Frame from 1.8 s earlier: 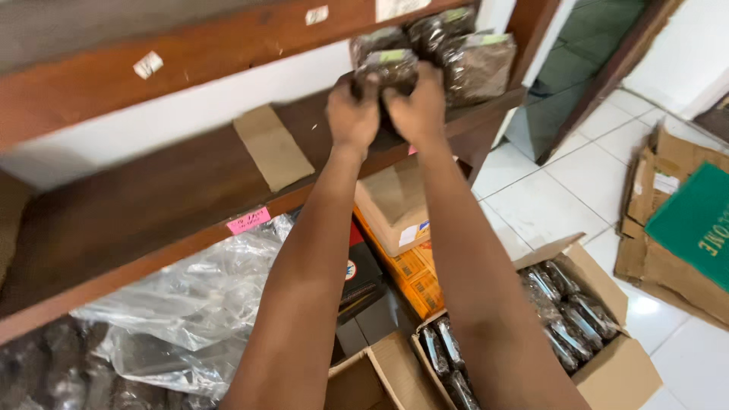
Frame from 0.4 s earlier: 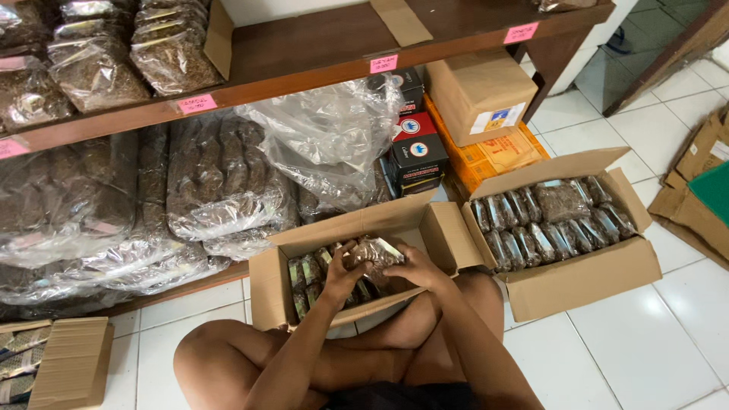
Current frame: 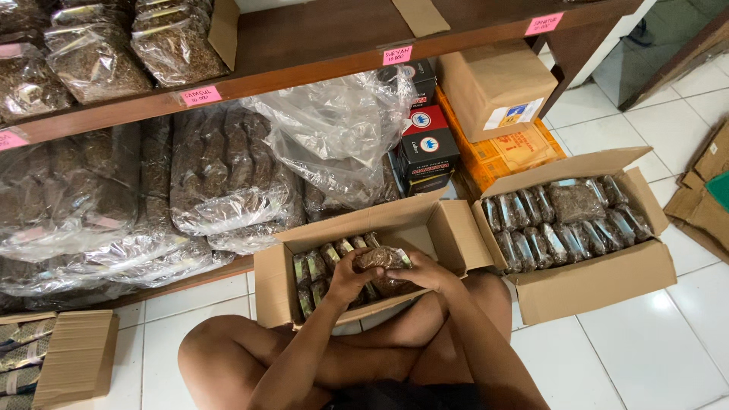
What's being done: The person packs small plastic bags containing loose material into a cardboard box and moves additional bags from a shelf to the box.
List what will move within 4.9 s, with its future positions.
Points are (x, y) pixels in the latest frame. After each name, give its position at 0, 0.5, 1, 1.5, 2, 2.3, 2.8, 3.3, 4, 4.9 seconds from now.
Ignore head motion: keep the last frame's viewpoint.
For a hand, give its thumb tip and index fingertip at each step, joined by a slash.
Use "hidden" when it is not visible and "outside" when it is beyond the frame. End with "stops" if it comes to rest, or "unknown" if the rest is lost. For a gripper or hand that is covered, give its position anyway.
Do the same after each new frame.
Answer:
small clear bag of brown tobacco with green label: (382, 261) (385, 254) (411, 232) (386, 237) (380, 235) (399, 235) hidden hidden hidden (382, 238)
left hand: (382, 267)/(369, 247) (377, 259)/(356, 240) (366, 258)/(365, 239) (379, 236)/(380, 226) (395, 230)/(389, 230) (400, 242)/(408, 224) (389, 255)/(388, 249) (387, 259)/(392, 248) (386, 257)/(382, 252) (403, 264)/(401, 256)
right hand: (384, 270)/(383, 253) (385, 262)/(412, 253) (406, 243)/(424, 229) (391, 250)/(391, 243) (392, 253)/(390, 252) (388, 256)/(390, 256) (393, 263)/(398, 262) (400, 266)/(404, 266) (415, 259)/(409, 259) (412, 256)/(411, 249)

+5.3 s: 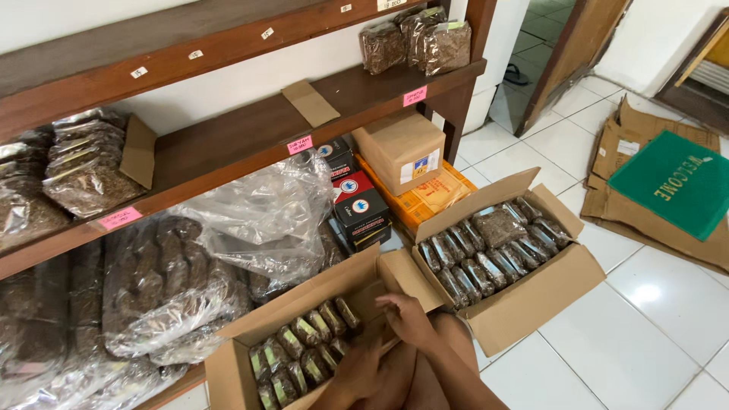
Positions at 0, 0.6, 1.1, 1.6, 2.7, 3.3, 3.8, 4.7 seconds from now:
small clear bag of brown tobacco with green label: (447, 48) (447, 48) (447, 48) (441, 64) (456, 78) (370, 270) (342, 311) (334, 337)
left hand: (387, 361)/(390, 326) (406, 253)/(409, 247) (425, 113)/(425, 100) (430, 69)/(419, 50) (431, 98)/(439, 79) (362, 270)/(362, 258) (339, 301)/(338, 285) (337, 329)/(340, 315)
right hand: (388, 308)/(375, 300) (412, 246)/(401, 239) (459, 122)/(457, 103) unknown

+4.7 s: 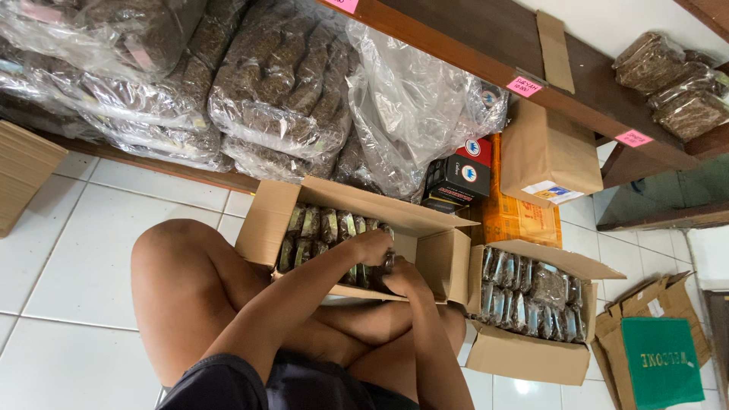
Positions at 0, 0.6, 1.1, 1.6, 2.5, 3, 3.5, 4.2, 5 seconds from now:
small clear bag of brown tobacco with green label: (386, 263) (381, 273) (376, 277) (380, 273) (374, 275) (374, 275) (374, 275) (380, 278) (387, 282)
left hand: (386, 256)/(392, 247) (373, 262)/(370, 264) (367, 262)/(366, 265) (367, 262)/(368, 263) (356, 275)/(360, 255) (338, 283)/(332, 224) (341, 262)/(332, 221) (395, 253)/(408, 245) (369, 258)/(368, 255)
right hand: (379, 277)/(391, 270) (379, 282)/(384, 275) (386, 283)/(385, 277) (390, 275)/(385, 274) (383, 228)/(386, 237) (357, 245)/(400, 246) (348, 273)/(384, 231) (378, 282)/(379, 264) (370, 265)/(368, 268)

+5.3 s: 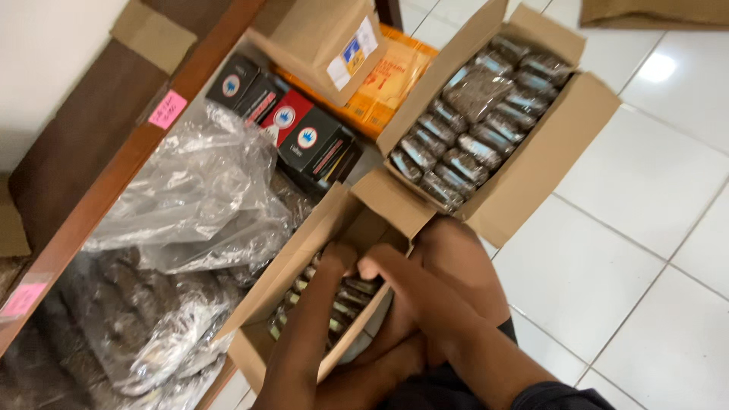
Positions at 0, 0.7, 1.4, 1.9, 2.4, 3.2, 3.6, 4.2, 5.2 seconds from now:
small clear bag of brown tobacco with green label: hidden hidden outside outside outside outside outside (295, 126) (331, 225)
left hand: (345, 269)/(344, 265) (351, 249)/(345, 247) (349, 274)/(345, 247) (324, 232)/(328, 210) outside outside outside (266, 156)/(264, 128) (308, 266)/(296, 240)
right hand: (354, 270)/(356, 268) (345, 279)/(352, 272) (353, 270)/(353, 270) (323, 228)/(305, 213) outside outside outside (309, 130)/(310, 100) (328, 239)/(339, 213)

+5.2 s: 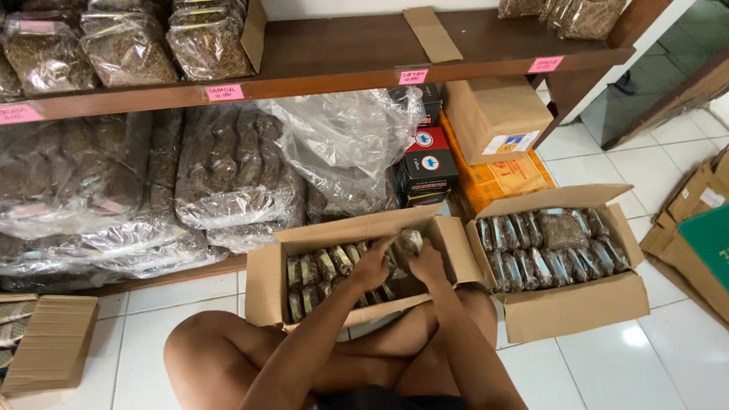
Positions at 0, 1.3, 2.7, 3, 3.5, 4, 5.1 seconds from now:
small clear bag of brown tobacco with green label: (408, 244) hidden (404, 247) (385, 251) (392, 258) stops
left hand: (387, 256)/(393, 232) (389, 256)/(393, 251) (381, 268)/(386, 244) (375, 289)/(367, 245) (389, 292)/(389, 295) (385, 307)/(382, 301) (392, 269)/(398, 263)
right hand: (405, 251)/(421, 241) (396, 259)/(394, 262) (395, 259)/(402, 249) (381, 265)/(389, 251) (387, 274)/(389, 255) (393, 272)/(391, 255) (411, 268)/(413, 244)

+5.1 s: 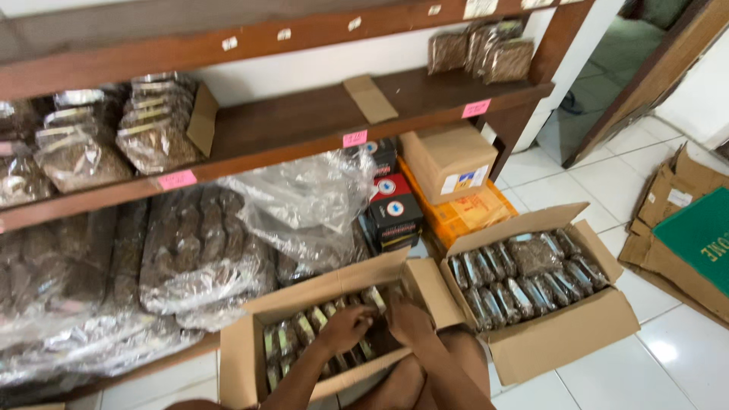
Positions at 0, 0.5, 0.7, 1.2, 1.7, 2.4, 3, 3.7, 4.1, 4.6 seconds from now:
small clear bag of brown tobacco with green label: (508, 61) (508, 61) (508, 61) (508, 61) (514, 73) (510, 103) (440, 263) (391, 334) (382, 341) (378, 342)
right hand: (390, 318)/(390, 292) (397, 350)/(398, 335) (398, 350)/(397, 338) (515, 140)/(519, 133) (522, 83)/(530, 38) (520, 114)/(528, 83) (444, 272)/(456, 255) (396, 351)/(405, 342) (389, 356)/(398, 359) (391, 356)/(390, 359)

